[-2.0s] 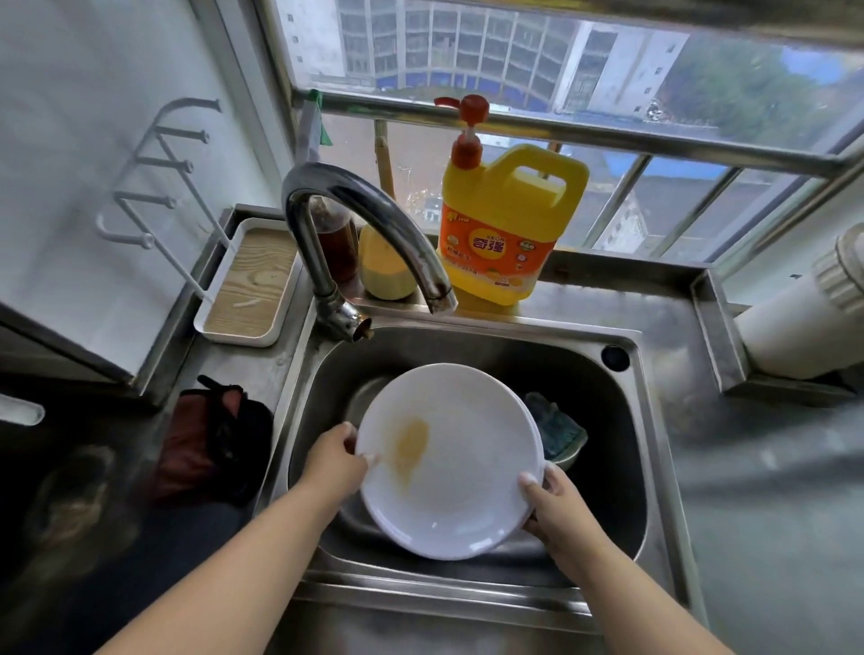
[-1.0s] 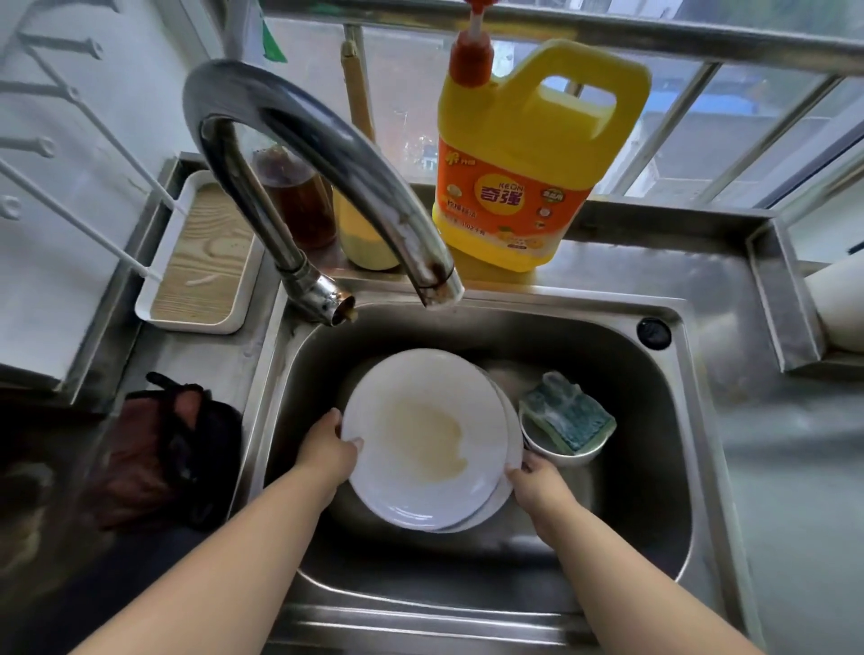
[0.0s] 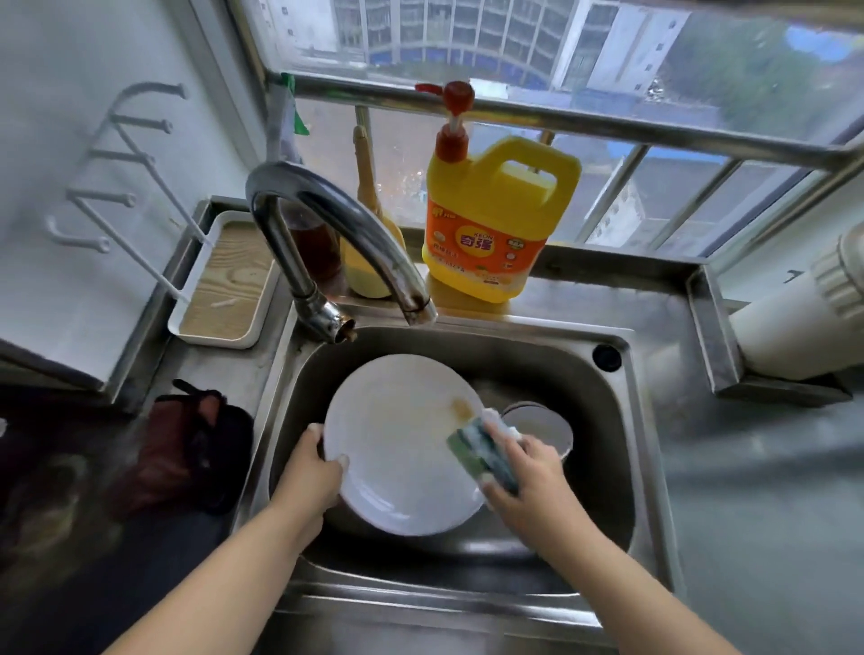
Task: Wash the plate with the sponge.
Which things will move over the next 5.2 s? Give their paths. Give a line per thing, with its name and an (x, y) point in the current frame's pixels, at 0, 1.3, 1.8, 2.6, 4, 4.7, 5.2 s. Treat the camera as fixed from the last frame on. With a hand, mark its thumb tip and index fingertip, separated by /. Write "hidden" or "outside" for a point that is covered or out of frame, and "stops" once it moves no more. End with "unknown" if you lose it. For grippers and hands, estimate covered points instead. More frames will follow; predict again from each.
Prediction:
white round plate: (408, 444) (459, 448) (471, 455) (432, 431) (432, 430) (448, 415) (438, 424)
green dish sponge: (485, 451) (401, 408) (475, 373) (503, 462) (497, 472) (428, 466) (467, 478)
left hand: (344, 456)/(345, 429) (388, 470)/(390, 429) (403, 479)/(404, 436) (371, 457)/(365, 412) (363, 420)/(370, 384) (407, 467)/(423, 419) (380, 461)/(405, 410)
right hand: (478, 471)/(486, 407) (416, 446)/(392, 402) (469, 392)/(480, 343) (513, 496)/(485, 459) (509, 510)/(480, 459) (428, 501)/(414, 449) (476, 510)/(455, 465)

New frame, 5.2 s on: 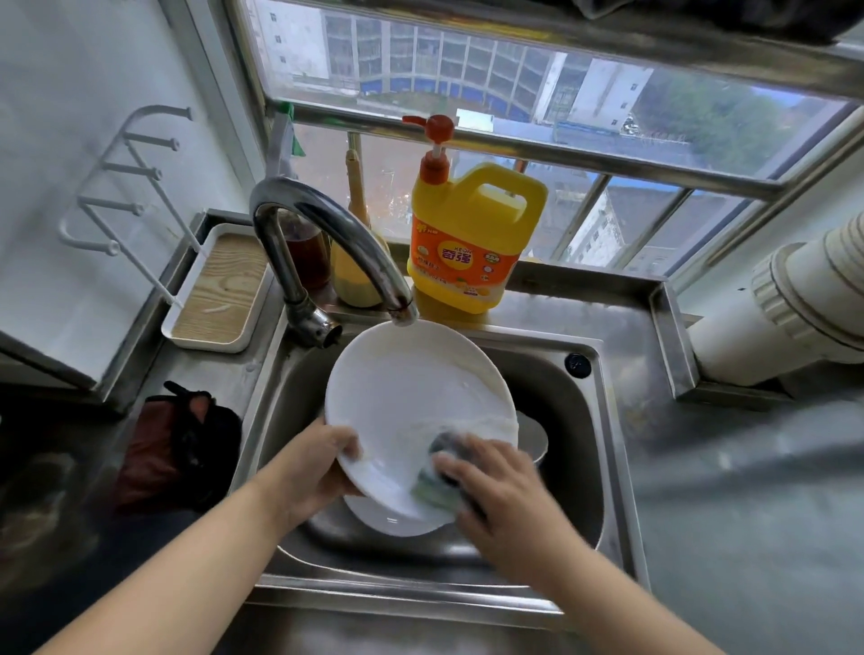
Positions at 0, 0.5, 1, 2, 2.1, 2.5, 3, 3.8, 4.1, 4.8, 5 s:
white round plate: (420, 421) (425, 410) (417, 416) (440, 444) (461, 453) (453, 456) (433, 437) (454, 435) (442, 428) (415, 400) (402, 421)
green dish sponge: (447, 474) (463, 456) (480, 452) (499, 408) (476, 367) (489, 355) (441, 463) (409, 386) (470, 355) (519, 450) (535, 470)
left hand: (364, 454)/(389, 408) (405, 459)/(410, 420) (354, 444)/(384, 415) (382, 478)/(398, 411) (400, 485)/(423, 426) (393, 487)/(411, 417) (381, 470)/(395, 405) (405, 468)/(410, 401) (391, 463)/(401, 388) (360, 429)/(370, 381) (337, 417)/(354, 392)
right hand: (454, 500)/(435, 458) (481, 481)/(465, 439) (478, 484)/(470, 429) (504, 426)/(491, 388) (476, 389)/(472, 350) (487, 372)/(492, 337) (452, 492)/(430, 451) (414, 412)/(405, 368) (463, 370)/(466, 337) (524, 476)/(512, 405) (532, 486)/(512, 386)

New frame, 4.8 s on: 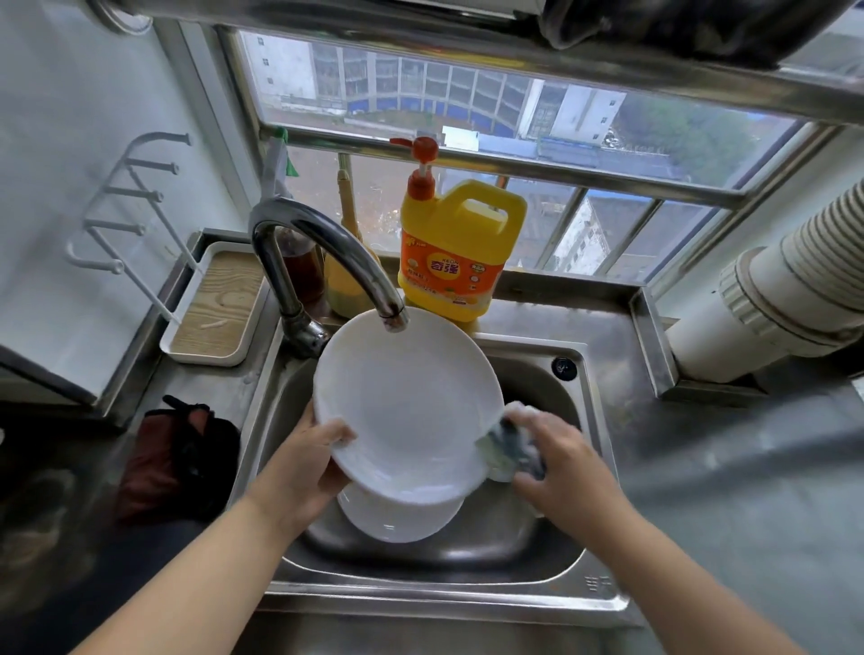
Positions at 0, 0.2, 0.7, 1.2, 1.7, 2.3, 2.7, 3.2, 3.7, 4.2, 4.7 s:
white round plate: (409, 405) (397, 426) (403, 446) (420, 429) (416, 450) (428, 445) (420, 443) (421, 440) (433, 451) (418, 443) (414, 408)
green dish sponge: (509, 450) (524, 467) (507, 500) (490, 490) (516, 442) (408, 374) (414, 367) (505, 422) (430, 355) (460, 341) (497, 412)
left hand: (356, 435)/(365, 388) (334, 424)/(349, 400) (330, 431)/(343, 414) (433, 520)/(451, 477) (381, 424)/(392, 438) (394, 399)/(412, 403) (391, 390)/(408, 405) (375, 416)/(374, 439) (399, 390)/(416, 403) (383, 385)/(400, 402) (370, 369)/(386, 389)
right hand: (515, 474)/(501, 407) (522, 483)/(499, 388) (477, 512)/(469, 417) (463, 485)/(471, 403) (505, 450)/(509, 366) (396, 402)/(405, 341) (397, 385)/(412, 323) (492, 397)/(506, 378) (411, 373)/(422, 313) (451, 338)/(471, 309) (493, 376)/(488, 375)

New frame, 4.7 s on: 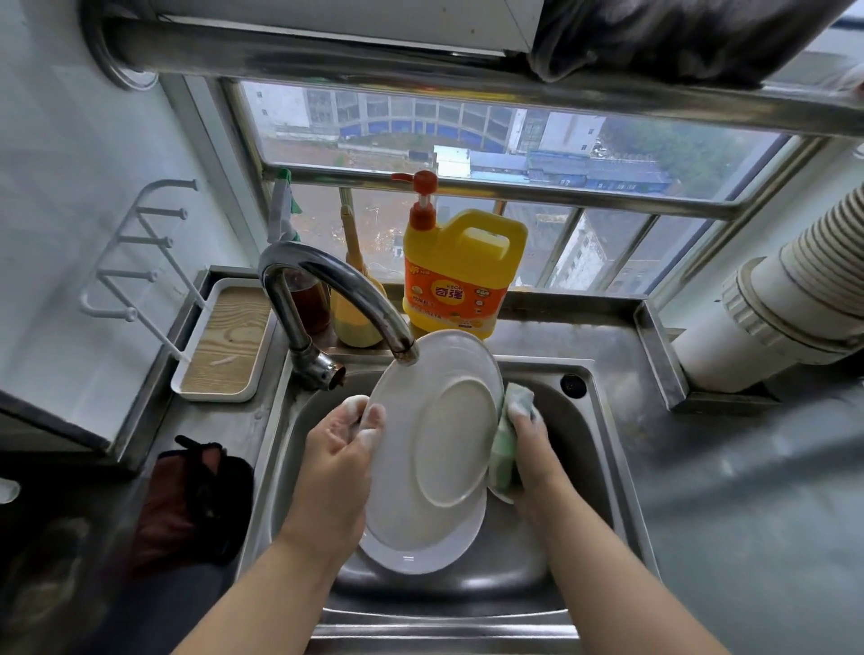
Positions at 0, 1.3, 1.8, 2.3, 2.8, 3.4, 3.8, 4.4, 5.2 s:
white round plate: (429, 440) (429, 489) (446, 455) (445, 487) (431, 459) (420, 460) (409, 448) (420, 470) (420, 442)
green dish sponge: (510, 435) (441, 392) (529, 445) (471, 376) (504, 412) (459, 467) (427, 453) (471, 464) (484, 484)
left hand: (383, 402)/(400, 423) (411, 418)/(429, 435) (415, 449)/(421, 440) (413, 408)/(426, 423) (376, 395)/(392, 410) (353, 404)/(373, 409) (341, 401)/(361, 404) (363, 425)/(379, 431) (394, 440)/(385, 441)
right hand: (504, 400)/(498, 397) (424, 397)/(437, 350) (509, 421)/(512, 404) (449, 384)/(465, 337) (499, 391)/(509, 379) (458, 495)/(438, 442) (429, 493)/(404, 439) (471, 496)/(449, 437) (485, 480)/(458, 461)

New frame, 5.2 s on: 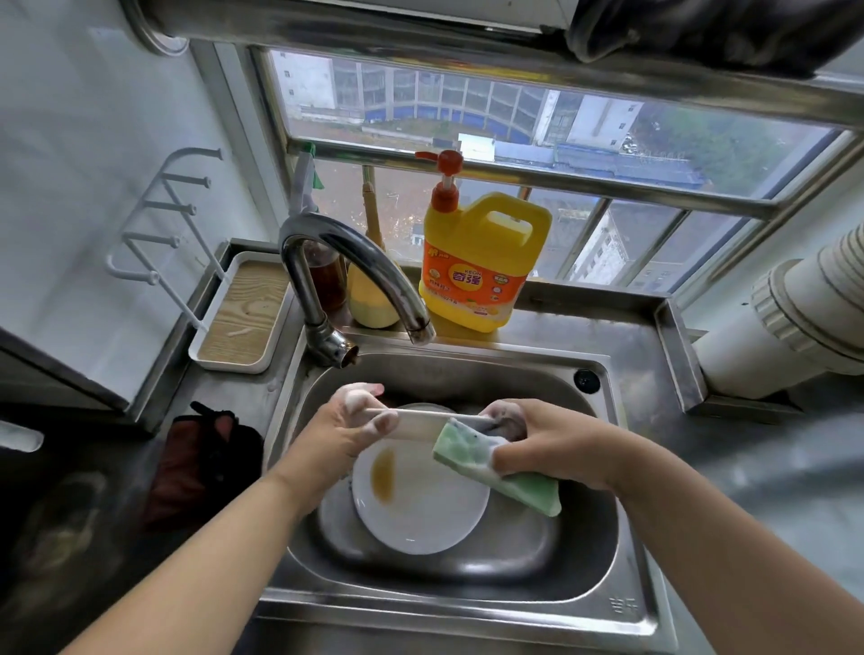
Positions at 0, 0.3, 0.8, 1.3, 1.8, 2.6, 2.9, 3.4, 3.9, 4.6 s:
white round plate: (429, 423) (462, 422) (400, 440) (398, 448) (393, 448) (386, 449) (381, 457) (410, 463) (411, 458) hidden
white round plate: (420, 479) (420, 479) (420, 479) (420, 479) (420, 479) (447, 471) (534, 446) (536, 446) (500, 466) (411, 466)
green dish sponge: (493, 466) (488, 505) (541, 472) (510, 434) (521, 439) (521, 439) hidden hidden hidden (512, 440)
left hand: (404, 419)/(394, 420) (412, 438)/(424, 451) (346, 484)/(341, 446) (350, 502)/(341, 461) (342, 509)/(335, 468) (332, 492)/(326, 461) (330, 494)/(325, 460) (361, 484)/(353, 463) (363, 456)/(356, 463) (359, 502)/(357, 448)
right hand: (492, 465)/(466, 445) (487, 506)/(472, 469) (530, 474)/(527, 442) (503, 451)/(520, 444) (479, 503)/(491, 519) (506, 480)/(505, 473) (599, 447)/(598, 436) (601, 468)/(602, 459) (568, 491)/(564, 480) (504, 451)/(526, 432)

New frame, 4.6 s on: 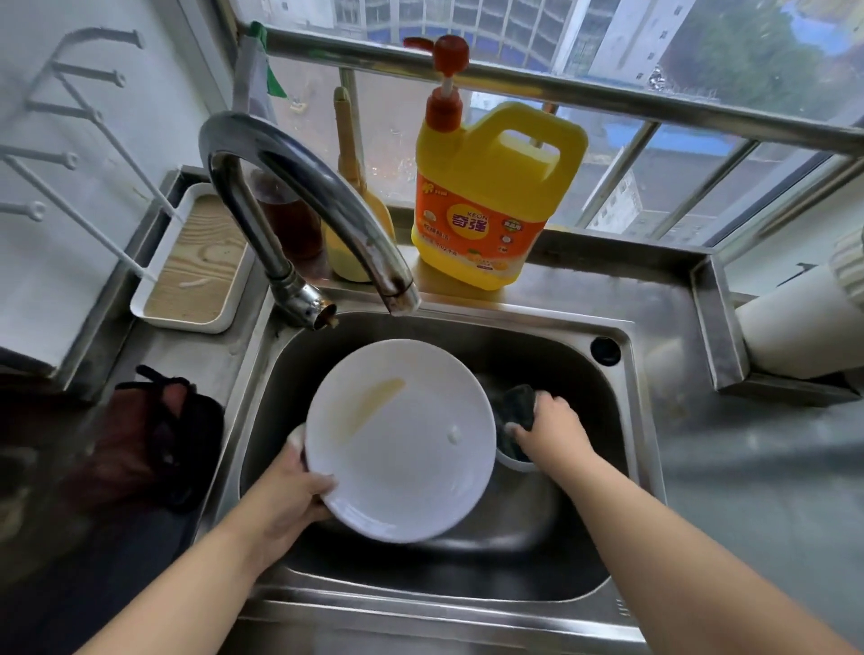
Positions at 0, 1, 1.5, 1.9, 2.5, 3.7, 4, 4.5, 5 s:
white round plate: (400, 440) (462, 423) (457, 416) (461, 436) (445, 402) (441, 383) (470, 372) (460, 395) (465, 393)
green dish sponge: (516, 416) (426, 384) (386, 393) (477, 331) (447, 493) (516, 462) (495, 441) (483, 474) (517, 454)
left hand: (337, 482)/(337, 421) (390, 479)/(385, 398) (386, 478)/(388, 394) (386, 491)/(391, 392) (375, 418)/(360, 358) (360, 385)/(374, 312) (435, 425)/(423, 354) (391, 434)/(411, 369) (419, 458)/(431, 387)
right hand: (506, 424)/(531, 403) (429, 402)/(426, 343) (398, 416)/(381, 368) (488, 360)/(479, 312) (455, 521)/(429, 464) (511, 515)/(501, 431) (498, 463)/(490, 411) (489, 510)/(470, 435) (536, 471)/(507, 413)

